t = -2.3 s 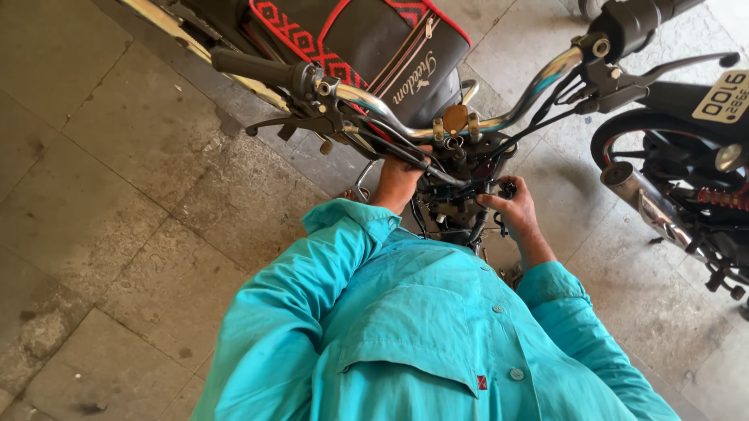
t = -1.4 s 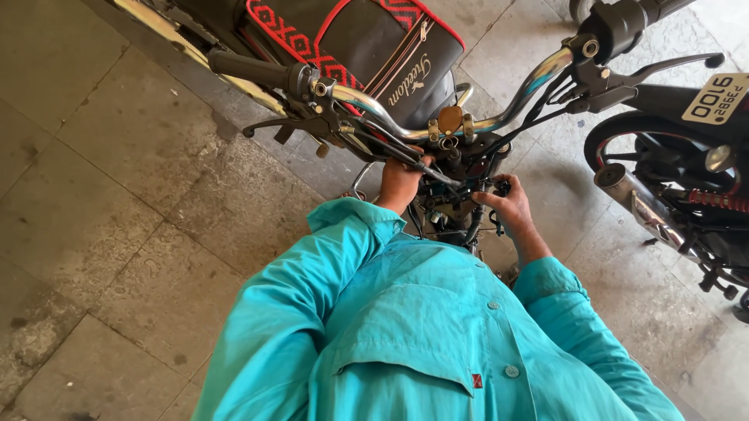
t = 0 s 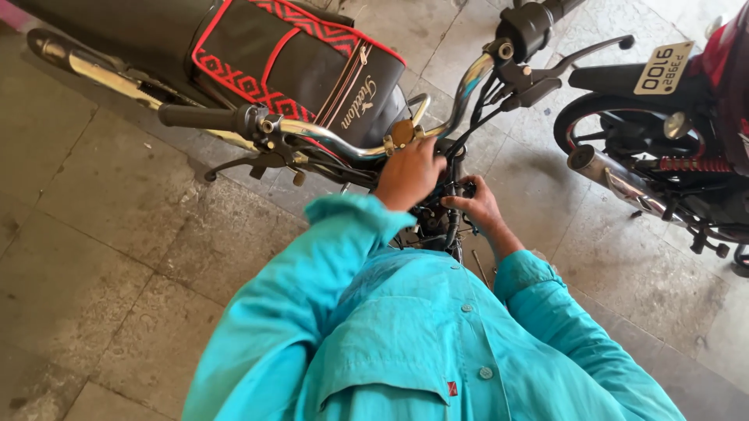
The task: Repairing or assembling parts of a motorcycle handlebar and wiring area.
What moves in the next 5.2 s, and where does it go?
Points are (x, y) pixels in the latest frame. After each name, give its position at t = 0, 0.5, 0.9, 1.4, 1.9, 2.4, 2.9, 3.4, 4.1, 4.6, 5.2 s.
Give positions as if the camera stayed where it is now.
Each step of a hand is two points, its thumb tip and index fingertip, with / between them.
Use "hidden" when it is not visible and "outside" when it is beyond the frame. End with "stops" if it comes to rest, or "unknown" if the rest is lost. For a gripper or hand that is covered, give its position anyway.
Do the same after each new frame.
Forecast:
black mounting bracket with wiring: (438, 205) (428, 203) (432, 205) (438, 203) (430, 199) (422, 200) stops
black control cable bundle: (365, 175) (357, 170) (360, 171) (368, 166) (358, 169) (399, 184) (399, 176) (398, 179) (413, 165) (422, 154) (356, 162)
left hand: (441, 159)/(432, 148) (443, 168)/(436, 163) (444, 172)/(439, 160) (452, 160)/(441, 154) (433, 160)/(439, 156) (395, 181)/(393, 182) (396, 172)/(398, 172) (393, 174)/(393, 174) (408, 163)/(411, 153) (412, 147)/(409, 147) (422, 160)/(415, 166)
right hand: (446, 202)/(463, 182) (443, 203)/(459, 183) (444, 202)/(459, 182) (445, 201)/(461, 179) (442, 198)/(459, 178) (440, 199)/(458, 179) (442, 200)/(458, 180) (440, 201)/(456, 181) (441, 202)/(459, 181) (434, 202)/(454, 181) (431, 199)/(451, 178)

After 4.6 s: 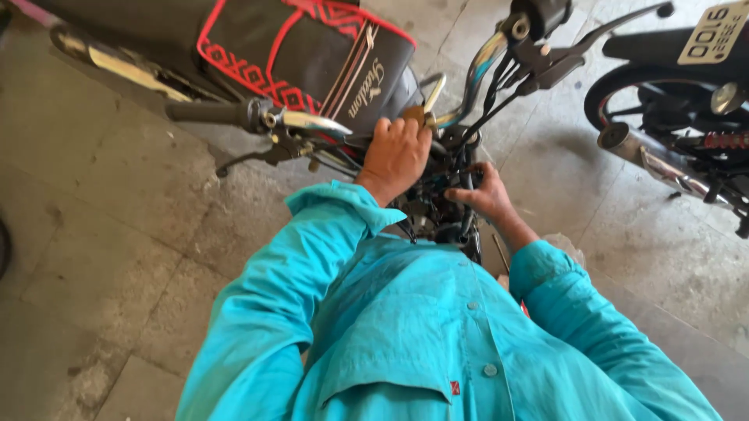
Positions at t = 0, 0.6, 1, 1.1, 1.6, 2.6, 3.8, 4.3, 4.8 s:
chrome motorcycle handlebar: (414, 129) (413, 131) (403, 133) (404, 140) (415, 137) (418, 145) (410, 141) (411, 145) (412, 138)
black mounting bracket with wiring: (435, 192) (438, 193) (427, 189) (425, 195) (430, 187) (429, 193) (425, 189) (425, 192) (420, 184)
black control cable bundle: (435, 150) (366, 161) (404, 167) stops
left hand: (424, 144)/(420, 144) (435, 157)/(428, 163) (417, 222)/(416, 205) (398, 221)/(385, 207) (414, 203)/(401, 191) (410, 206)/(383, 172) (418, 206)/(381, 173) (419, 209)/(388, 172) (422, 201)/(388, 169)
right hand: (450, 196)/(472, 172) (447, 193)/(469, 168) (448, 188)/(470, 167) (449, 188)/(471, 166) (452, 185)/(478, 164) (457, 200)/(482, 147) (451, 193)/(479, 142) (450, 194)/(471, 148) (435, 195)/(482, 145)

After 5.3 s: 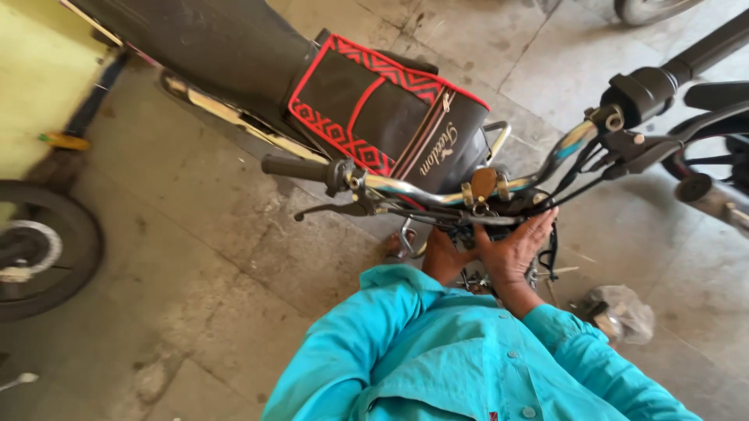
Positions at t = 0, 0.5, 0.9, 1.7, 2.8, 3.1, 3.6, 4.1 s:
chrome motorcycle handlebar: (485, 194) (475, 194) (473, 199) (475, 199) (392, 189) (410, 196) (396, 197) (402, 195)
red-trimmed black tank bag flap: (386, 117) (384, 116) (375, 131) (380, 135) (500, 179) stops
black inner tank cover flap: hidden hidden hidden hidden (376, 76) (383, 74) (376, 77) (375, 95)
left hand: (483, 249)/(457, 221) (368, 101)/(336, 61) (366, 110)/(348, 71) (339, 94)/(303, 82) (342, 112)/(364, 69) (339, 92)/(354, 53) (352, 95)/(354, 79) (365, 117)/(373, 117)
right hand: (476, 227)/(549, 208) (471, 229)/(540, 209) (473, 235)/(541, 209) (475, 234)/(542, 212) (478, 227)/(505, 202) (492, 223)/(527, 197) (487, 230)/(521, 204) (481, 231)/(524, 201)

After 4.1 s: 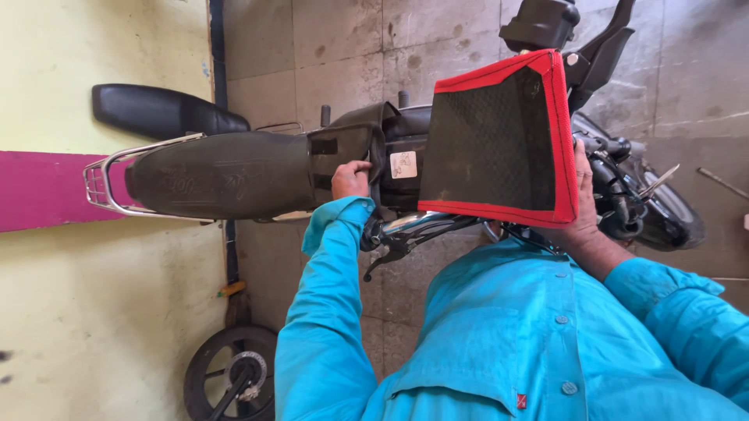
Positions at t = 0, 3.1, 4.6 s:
chrome motorcycle handlebar: (424, 220) (562, 165) hidden
right hand: (517, 205)/(540, 151) (562, 229)/(617, 175) outside

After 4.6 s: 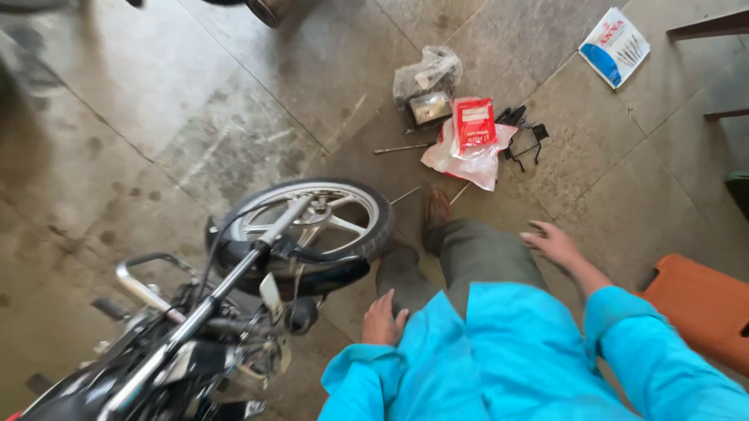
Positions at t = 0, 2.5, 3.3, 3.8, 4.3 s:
clear plastic bag: (427, 75) (365, 69) (452, 90) (443, 89) (433, 88)
left hand: (405, 308)/(390, 287) (444, 327)/(438, 324) (447, 274)/(423, 263) (452, 271)/(435, 269) (459, 278)/(440, 275)
right hand: (524, 231)/(533, 219) (409, 75)/(406, 70) (501, 74)/(496, 80) unknown

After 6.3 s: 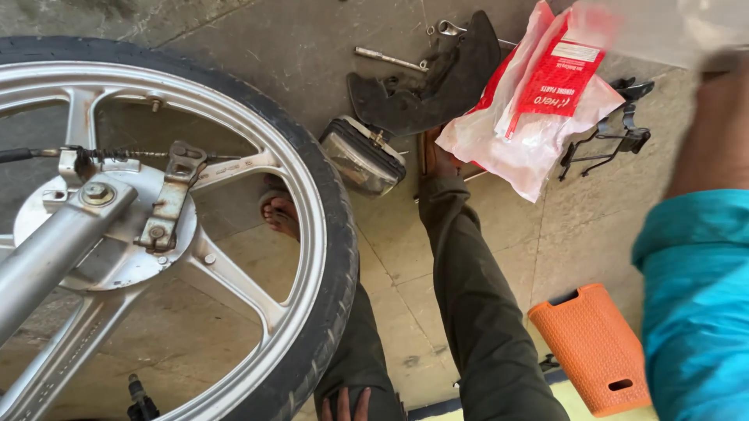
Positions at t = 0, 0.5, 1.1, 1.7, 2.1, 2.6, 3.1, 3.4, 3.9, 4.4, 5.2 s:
curved black plastic cover: (431, 88) (425, 79) (491, 45) outside outside outside stops
small dark bolt: hidden hidden (374, 57) (374, 57) (378, 62) hidden hidden hidden outside outside outside
left hand: (367, 406)/(365, 388) (376, 403)/(369, 385) outside/(376, 382) (407, 414)/(375, 382) (391, 412)/(383, 391) (413, 400)/(381, 364) (361, 317)/(328, 293) (319, 391)/(295, 356) outside unknown

